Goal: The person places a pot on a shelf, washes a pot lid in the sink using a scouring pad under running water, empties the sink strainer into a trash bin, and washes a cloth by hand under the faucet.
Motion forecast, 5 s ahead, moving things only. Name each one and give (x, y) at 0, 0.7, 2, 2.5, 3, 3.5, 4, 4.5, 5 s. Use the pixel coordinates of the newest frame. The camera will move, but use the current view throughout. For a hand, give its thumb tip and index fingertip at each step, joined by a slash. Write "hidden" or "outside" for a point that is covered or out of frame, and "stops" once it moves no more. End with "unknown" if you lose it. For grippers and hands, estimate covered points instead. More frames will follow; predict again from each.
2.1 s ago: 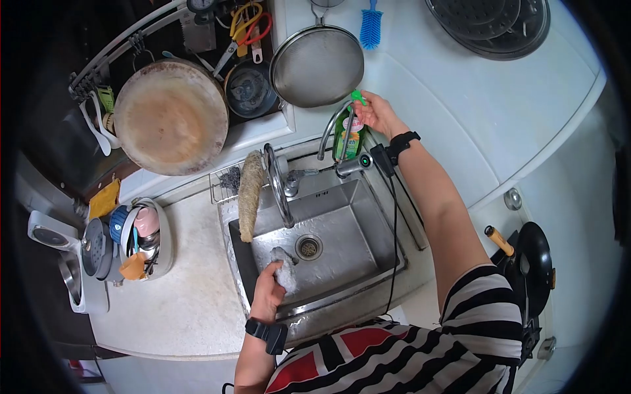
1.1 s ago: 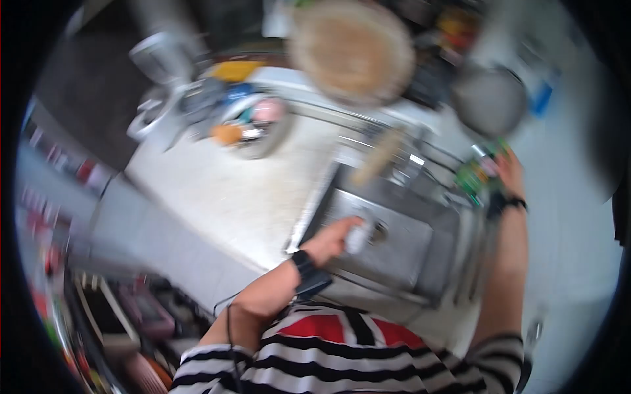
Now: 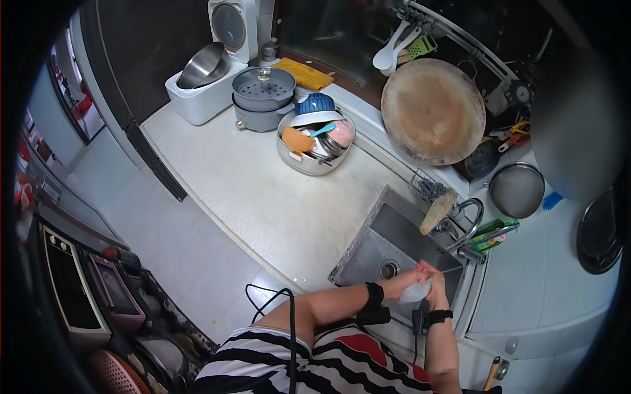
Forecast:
gray dishcloth with orange trim: (415, 291) (413, 279) (425, 275) (426, 278) (430, 284) (424, 292) (424, 268) (416, 281) (408, 276)
left hand: (422, 283)/(430, 279) (412, 273)/(411, 276) (420, 254)/(432, 262) (403, 250)/(419, 260) (422, 261)/(435, 269) (433, 260)/(447, 277) (410, 269)/(405, 275) (424, 270)/(432, 264) (406, 277)/(408, 266)
right hand: (425, 270)/(421, 262) (423, 268)/(421, 257) (426, 280)/(426, 267) (419, 279)/(418, 262) (417, 282)/(421, 266) (452, 276)/(431, 274) (429, 274)/(427, 269) (439, 270)/(447, 258) (435, 263)/(441, 250)

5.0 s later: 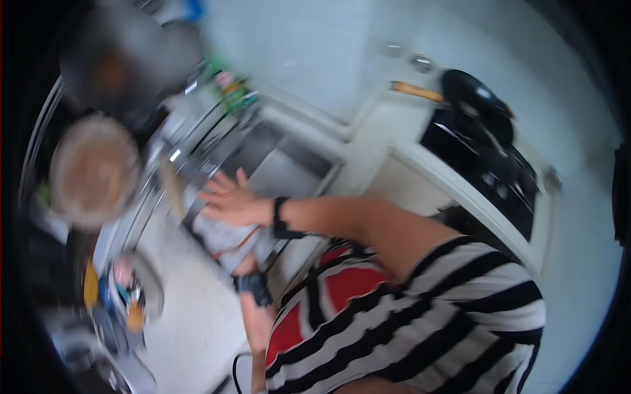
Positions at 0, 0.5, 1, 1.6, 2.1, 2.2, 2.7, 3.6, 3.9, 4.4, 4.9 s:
gray dishcloth with orange trim: (232, 234) (249, 208) (225, 219) (234, 213) (229, 223) (227, 223) (225, 167) (228, 196) (237, 218) hidden hidden
left hand: (236, 231)/(229, 222) (252, 239)/(238, 222) (248, 220)/(231, 206) (223, 213)/(235, 204) (243, 216)/(238, 206) (236, 211)/(237, 206) (216, 175)/(219, 175) (216, 201)/(221, 196) (221, 212)/(225, 205) (211, 219)/(218, 211) (211, 224)/(214, 220)
right hand: (209, 213)/(203, 194) (231, 260)/(218, 244) (229, 199)/(234, 180) (231, 243)/(228, 230) (226, 235)/(230, 226) (226, 226)/(230, 219) (221, 139)/(223, 147) (212, 173)/(221, 174) (213, 212)/(218, 207) (206, 219)/(210, 214) (200, 236)/(199, 228)

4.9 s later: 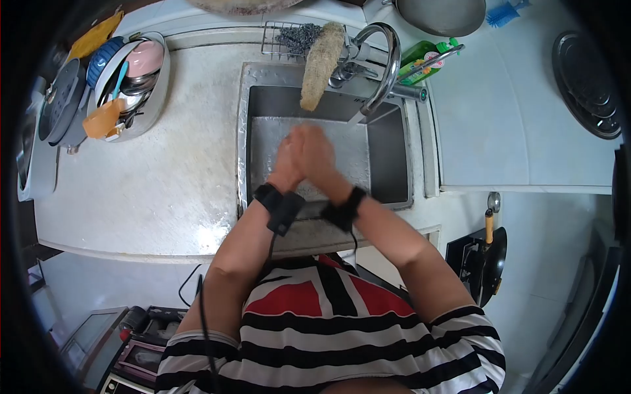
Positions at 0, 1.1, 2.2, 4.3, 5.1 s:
gray dishcloth with orange trim: hidden (306, 133) (298, 130) (338, 144) (325, 143)
left hand: (303, 136)/(312, 138) (288, 121)/(305, 125) (288, 118)/(306, 123) (337, 135)/(345, 132) (340, 141)/(338, 134)
right hand: (291, 140)/(298, 131) (310, 116)/(310, 117) (303, 138)/(314, 136) (342, 118)/(343, 125) (326, 134)/(333, 132)

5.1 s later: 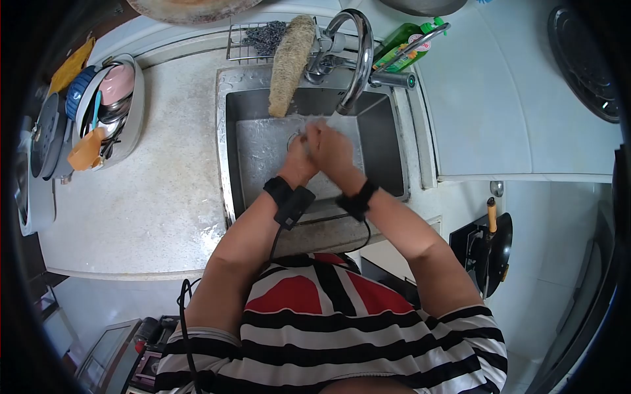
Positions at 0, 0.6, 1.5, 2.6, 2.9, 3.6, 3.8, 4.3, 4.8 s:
gray dishcloth with orange trim: (307, 146) (309, 140) (340, 147) (322, 141) (314, 135) (306, 141) (320, 144) (326, 143) (319, 149)
left hand: (322, 141)/(321, 134) (306, 125)/(318, 122) (333, 127)/(341, 132) (346, 158)/(338, 154) (301, 130)/(305, 127) (301, 124)/(314, 124) (313, 133)/(324, 131) (313, 113)/(337, 119) (334, 155)/(336, 139)
right hand: (304, 137)/(312, 133) (314, 126)/(322, 124) (341, 102)/(337, 107) (312, 117)/(314, 127) (336, 119)/(329, 122) (296, 149)/(302, 135) (313, 125)/(321, 123) (317, 110)/(321, 114) (311, 120)/(308, 122)

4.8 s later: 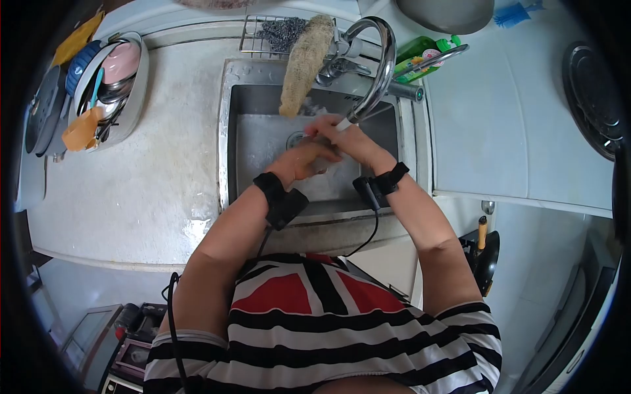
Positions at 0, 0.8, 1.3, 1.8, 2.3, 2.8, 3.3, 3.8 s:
gray dishcloth with orange trim: (323, 154) (336, 143) (346, 189) (388, 203) (383, 184) (374, 177) (345, 203) (86, 329)
left hand: (338, 161)/(340, 145) (344, 151)/(347, 152) (366, 202)/(364, 198) (395, 211)/(396, 209) (393, 203)/(390, 200) (391, 199)/(383, 201) (348, 226)/(342, 221) (92, 343)/(82, 314)
right hand: (319, 124)/(315, 125) (343, 114)/(339, 111) (342, 154)/(342, 173) (381, 157)/(383, 177) (376, 151)/(380, 171) (368, 152)/(375, 169) (341, 168)/(338, 186) (83, 333)/(82, 326)

